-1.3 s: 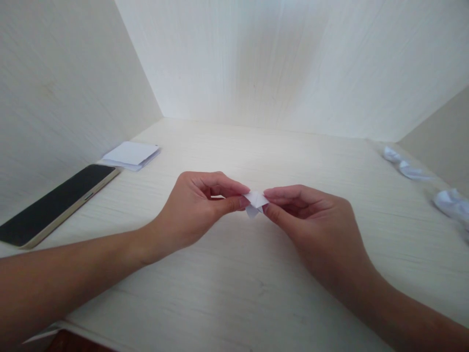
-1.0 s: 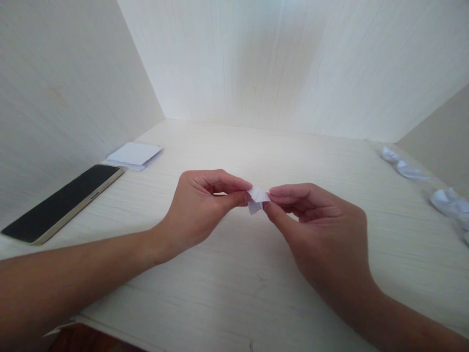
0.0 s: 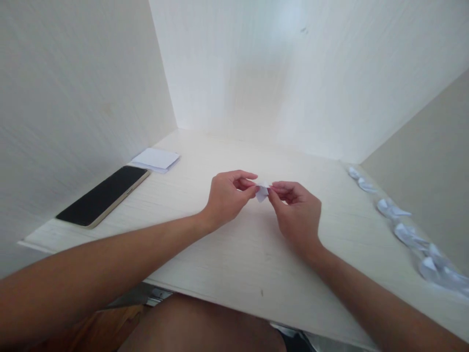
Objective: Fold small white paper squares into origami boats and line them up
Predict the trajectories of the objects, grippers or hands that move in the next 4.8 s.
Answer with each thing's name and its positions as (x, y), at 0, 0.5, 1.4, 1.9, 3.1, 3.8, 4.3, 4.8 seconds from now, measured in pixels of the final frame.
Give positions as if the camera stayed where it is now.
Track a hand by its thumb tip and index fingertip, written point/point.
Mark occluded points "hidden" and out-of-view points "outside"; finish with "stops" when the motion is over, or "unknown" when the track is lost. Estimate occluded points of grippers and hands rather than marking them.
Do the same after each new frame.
white origami paper boat: (262, 191) (249, 182) (254, 184) (251, 187) (254, 181) (260, 182) stops
left hand: (260, 187)/(258, 179) (248, 179)/(249, 172) (253, 176)/(252, 178) (252, 178)/(253, 178) (253, 186)/(252, 176) (258, 196)/(257, 192) (255, 190)/(257, 190) (254, 186)/(256, 190)
right hand: (267, 187)/(270, 185) (253, 181)/(253, 179) (256, 180)/(254, 180) (255, 182)/(253, 182) (258, 186)/(253, 186) (264, 185)/(269, 184) unknown

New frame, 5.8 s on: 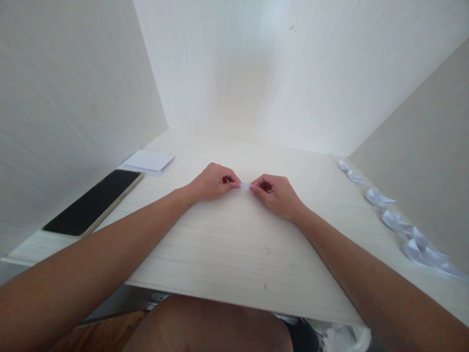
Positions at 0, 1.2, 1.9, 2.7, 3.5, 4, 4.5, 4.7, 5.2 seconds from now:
left hand: (240, 185)/(241, 187) (245, 189)/(241, 192) (244, 189)/(242, 192) (246, 192)/(244, 194) (251, 192)/(242, 190) (253, 178)/(248, 184) stops

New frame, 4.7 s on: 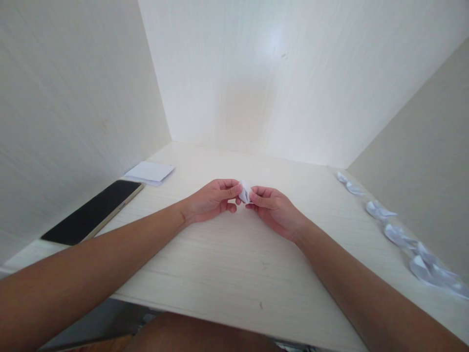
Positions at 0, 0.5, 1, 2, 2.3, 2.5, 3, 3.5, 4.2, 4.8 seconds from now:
left hand: (246, 187)/(241, 195) (247, 186)/(242, 192) (245, 192)/(245, 191) (248, 193)/(245, 197) (248, 193)/(245, 199) (248, 196)/(247, 196) (249, 204)/(248, 204) (245, 192)/(242, 191) (240, 195)/(237, 196) (241, 199)/(238, 199)
right hand: (246, 193)/(246, 200) (248, 192)/(249, 197) (248, 196)/(248, 200) (248, 197)/(250, 200) (248, 197)/(251, 197) (248, 195)/(250, 198) (254, 189)/(254, 186) (252, 197)/(250, 198) (253, 196)/(252, 200) (255, 198)/(255, 202)

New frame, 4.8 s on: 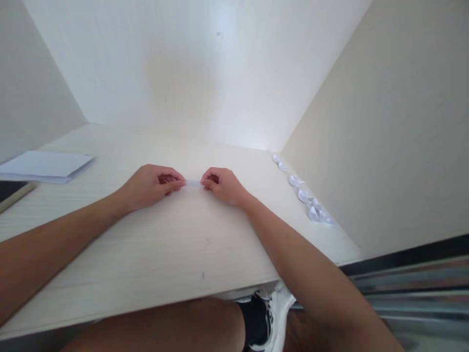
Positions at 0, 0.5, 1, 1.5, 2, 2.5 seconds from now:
white origami paper boat: (193, 184) (211, 196) (243, 236) (259, 198) (282, 170) (290, 173)
left hand: (185, 185)/(184, 185) (201, 197)/(203, 200) (231, 235)/(231, 241) (227, 223)/(245, 199) (226, 225)/(243, 206) (225, 225)/(241, 210)
right hand: (202, 182)/(202, 186) (246, 258)/(242, 247) (254, 245)/(248, 236) (268, 201)/(265, 202) (278, 171)/(281, 167) (288, 170)/(290, 166)

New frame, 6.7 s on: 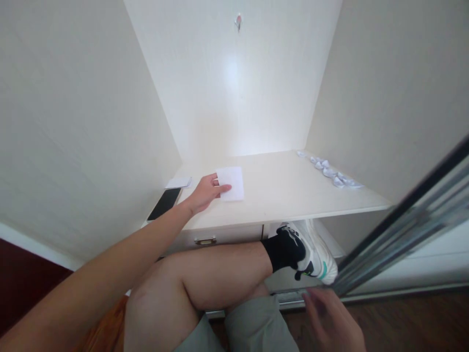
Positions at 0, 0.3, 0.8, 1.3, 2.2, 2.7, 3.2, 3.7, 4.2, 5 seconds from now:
small white paper square: (231, 183) (242, 187) (234, 176) (232, 175) (230, 172) (233, 174) (236, 178) stops
left hand: (232, 184)/(231, 177) (245, 190)/(242, 183) (236, 176)/(232, 171) (234, 173)/(230, 170) (229, 168)/(225, 165) (234, 171)/(233, 168) (237, 172)/(237, 172) (235, 172)/(233, 166) stops
right hand: (302, 284)/(298, 282) (269, 208)/(271, 195) (236, 178)/(240, 174) (236, 174)/(238, 170) (236, 174)/(238, 178) (237, 169)/(239, 172) (236, 171)/(240, 173) (237, 169)/(238, 167) stops

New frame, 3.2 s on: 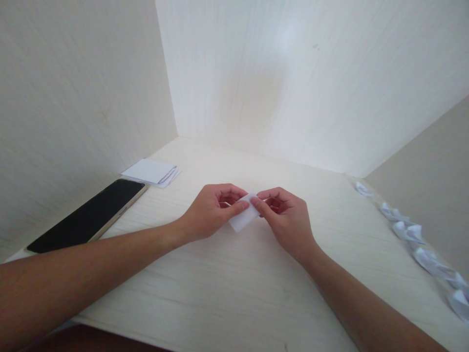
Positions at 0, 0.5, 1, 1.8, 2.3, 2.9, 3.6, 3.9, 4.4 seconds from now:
left hand: (251, 203)/(252, 200) (247, 199)/(247, 181) (248, 199)/(247, 188) (249, 199)/(246, 188) (253, 201)/(245, 188) (251, 199)/(242, 187) (249, 199)/(242, 188) (248, 198)/(248, 187) (251, 202)/(248, 190)
right hand: (250, 197)/(256, 200) (253, 195)/(257, 189) (253, 195)/(256, 191) (252, 196)/(258, 187) (250, 197)/(256, 190) (249, 198)/(253, 204) (252, 194)/(249, 198) (251, 197)/(250, 194) (253, 197)/(254, 192)

